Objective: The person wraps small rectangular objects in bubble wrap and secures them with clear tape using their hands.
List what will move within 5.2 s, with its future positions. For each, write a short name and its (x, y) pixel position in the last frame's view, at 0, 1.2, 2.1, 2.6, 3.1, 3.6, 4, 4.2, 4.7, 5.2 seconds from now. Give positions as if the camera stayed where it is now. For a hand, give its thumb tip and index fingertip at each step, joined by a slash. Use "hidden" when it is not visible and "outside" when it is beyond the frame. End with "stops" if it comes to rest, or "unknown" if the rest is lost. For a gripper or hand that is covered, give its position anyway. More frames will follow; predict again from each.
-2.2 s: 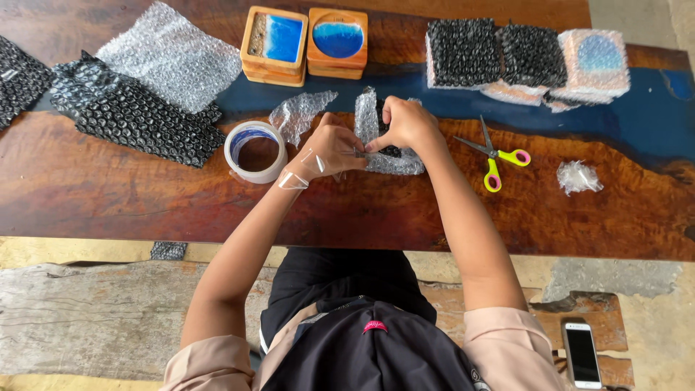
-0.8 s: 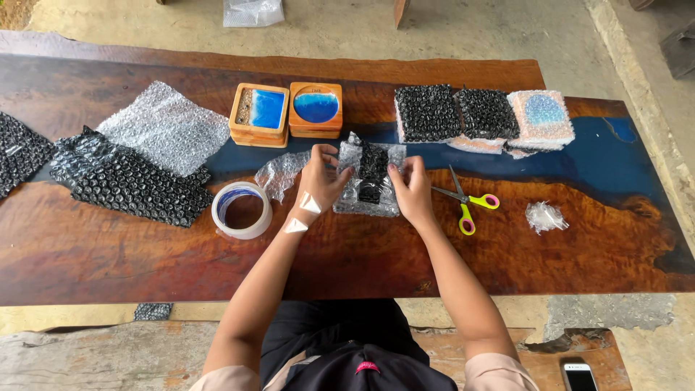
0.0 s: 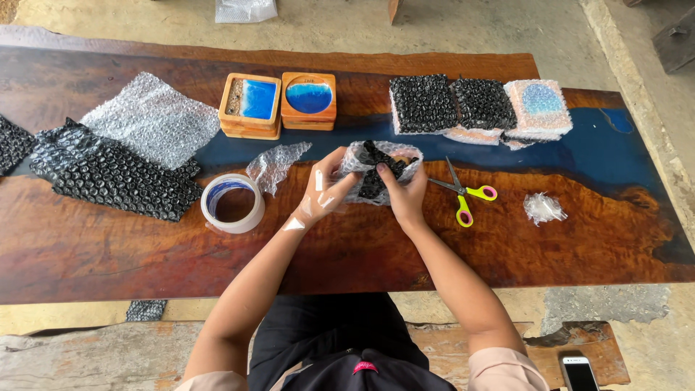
coaster in black and clear bubble wrap: (377, 172) (372, 166) (364, 179) (366, 180) (364, 179) (366, 187) (366, 190) (365, 190) (370, 180) (364, 185)
strip of clear tape: (326, 201) (307, 217) (313, 203) (315, 207) (315, 204) (311, 203) hidden hidden hidden hidden
left hand: (358, 172)/(360, 166) (339, 164)/(346, 159) (342, 165)/(323, 141) (349, 176)/(347, 161) (354, 179)/(347, 164) (353, 178)/(347, 167) (352, 178)/(348, 168) (352, 178)/(346, 168) (353, 172)/(340, 153) (359, 178)/(352, 158)
right hand: (381, 166)/(398, 159) (400, 162)/(407, 164) (385, 169)/(405, 152) (385, 170)/(376, 170) (380, 173)/(378, 169) (379, 171)/(375, 172) (378, 169)/(384, 154) (366, 177)/(383, 155) (381, 166)/(396, 163) (377, 179)/(369, 174)

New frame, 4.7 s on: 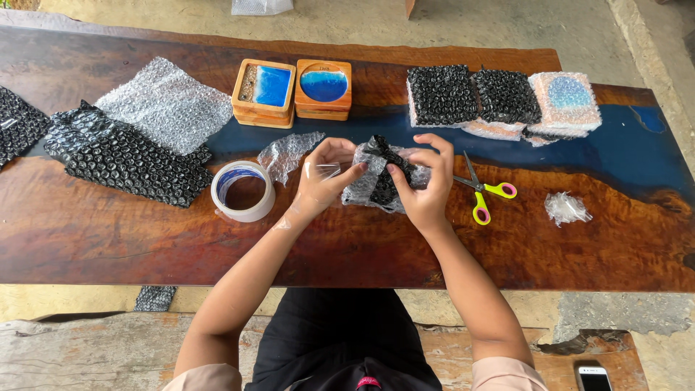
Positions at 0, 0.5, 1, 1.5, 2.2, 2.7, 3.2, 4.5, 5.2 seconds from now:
coaster in black and clear bubble wrap: (382, 175) (376, 180) (372, 182) (371, 187) (372, 198) (369, 200) (378, 190) (386, 182) (384, 184)
strip of clear tape: (319, 169) (323, 174) (323, 171) (322, 176) hidden hidden hidden (363, 195) (365, 195)
strip of clear tape: hidden hidden (321, 194) (314, 203) (304, 215) (318, 230) (320, 229) (316, 271) (325, 269)
left hand: (365, 166)/(353, 146) (371, 172)/(364, 152) (367, 174)/(361, 161) (368, 171)/(366, 162) (343, 186)/(339, 172) (346, 187)/(346, 181) (344, 189)/(343, 182) (363, 200)/(363, 203) (362, 199)/(356, 194)
right hand: (395, 160)/(411, 157) (390, 173)/(382, 168) (377, 169)/(382, 148) (375, 167)/(371, 172) (355, 173)/(350, 171) (372, 179)/(360, 185) (341, 201)/(348, 205) (374, 189)/(429, 178) (371, 185)/(386, 201)

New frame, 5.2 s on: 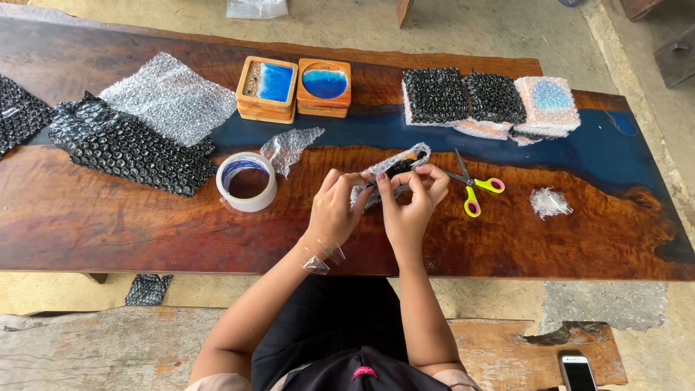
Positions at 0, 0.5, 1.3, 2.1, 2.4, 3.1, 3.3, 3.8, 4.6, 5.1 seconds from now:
coaster in black and clear bubble wrap: (391, 173) (390, 173) (395, 177) (393, 173) (390, 172) (389, 175) (386, 176) (380, 163) (393, 174) (394, 172)
strip of clear tape: (333, 253) (333, 252) (330, 246) (330, 246) (322, 246) (314, 236) (312, 235) (336, 200) (340, 211) (345, 212)
left hand: (369, 187)/(364, 182) (369, 186)/(364, 189) (375, 192)/(381, 173) (370, 183)/(368, 188) (364, 184)/(362, 190) (370, 190)/(360, 189) (366, 186)/(356, 183) (377, 172)/(379, 132) (389, 168)/(391, 159) (392, 168)/(391, 155)
right hand: (378, 173)/(392, 189) (375, 170)/(393, 194) (383, 177)/(398, 197) (380, 186)/(388, 196) (378, 183)/(383, 193) (377, 181)/(411, 185) (397, 180)/(422, 175) (396, 165)/(413, 150) (418, 171)/(408, 156) (412, 165)/(423, 160)

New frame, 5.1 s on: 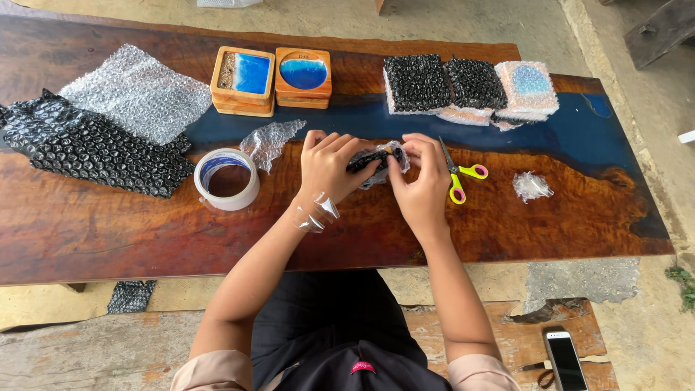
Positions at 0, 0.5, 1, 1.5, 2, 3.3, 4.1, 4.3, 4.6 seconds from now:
right hand: (393, 155)/(404, 150) (403, 159)/(416, 142) (401, 156)/(416, 142) (392, 166)/(393, 155) (393, 166)/(392, 153) (397, 150)/(403, 137) (374, 164)/(382, 135) (377, 162)/(383, 141) (383, 163)/(398, 154)

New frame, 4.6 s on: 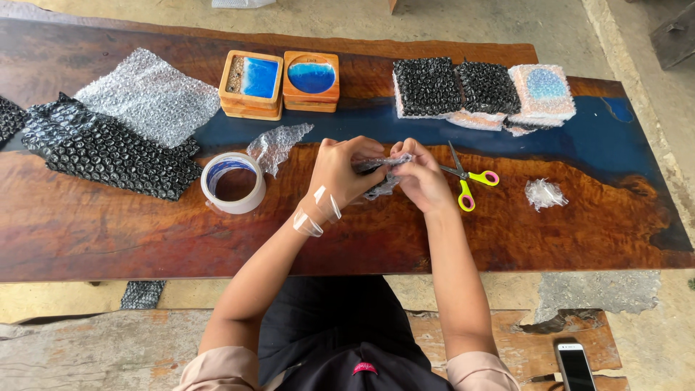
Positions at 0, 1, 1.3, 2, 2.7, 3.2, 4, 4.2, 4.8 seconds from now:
strip of clear tape: (331, 204) (340, 202) (341, 201) (348, 192) (360, 199) (416, 163) (399, 163) stops
left hand: (387, 171)/(384, 152) (383, 166)/(386, 157) (383, 159)/(378, 157) (383, 158)/(381, 156) (380, 162)/(377, 159) (385, 170)/(381, 156) stops
right hand: (391, 169)/(406, 160) (398, 155)/(398, 156) (395, 162)/(394, 155) (404, 166)/(398, 156) (365, 196)/(372, 205) (420, 165)/(424, 180) (401, 157)/(405, 173) (397, 159)/(403, 175) (405, 160)/(421, 177)

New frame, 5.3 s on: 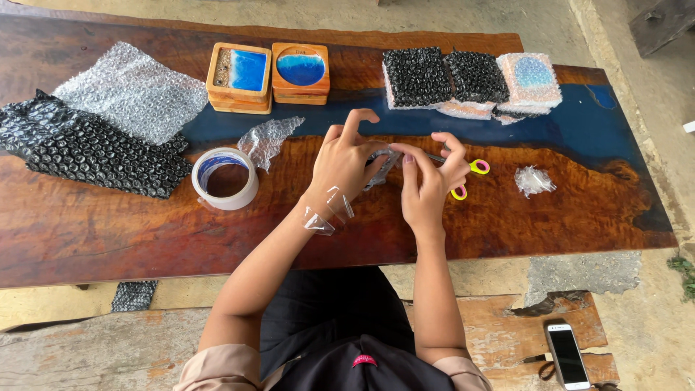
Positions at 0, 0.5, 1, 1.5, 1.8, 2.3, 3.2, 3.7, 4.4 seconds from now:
coaster in black and clear bubble wrap: (378, 165) (378, 163) (379, 162) (378, 162) (377, 162) (378, 161) (377, 161) (360, 136) (358, 137)
left hand: (384, 156)/(381, 146) (382, 156)/(379, 145) (377, 158)/(380, 149) (377, 153)/(379, 149) (380, 153)/(375, 151) (384, 156)/(377, 148) (381, 161)/(376, 148) (364, 136)/(360, 126) (365, 135)/(361, 131)
right hand: (411, 153)/(396, 146) (382, 167)/(389, 160) (398, 157)/(403, 161) (393, 163)/(412, 169) (387, 164)/(407, 170) (388, 161)/(404, 168) (383, 163)/(390, 148) (371, 139)/(380, 101) (367, 141)/(367, 112)

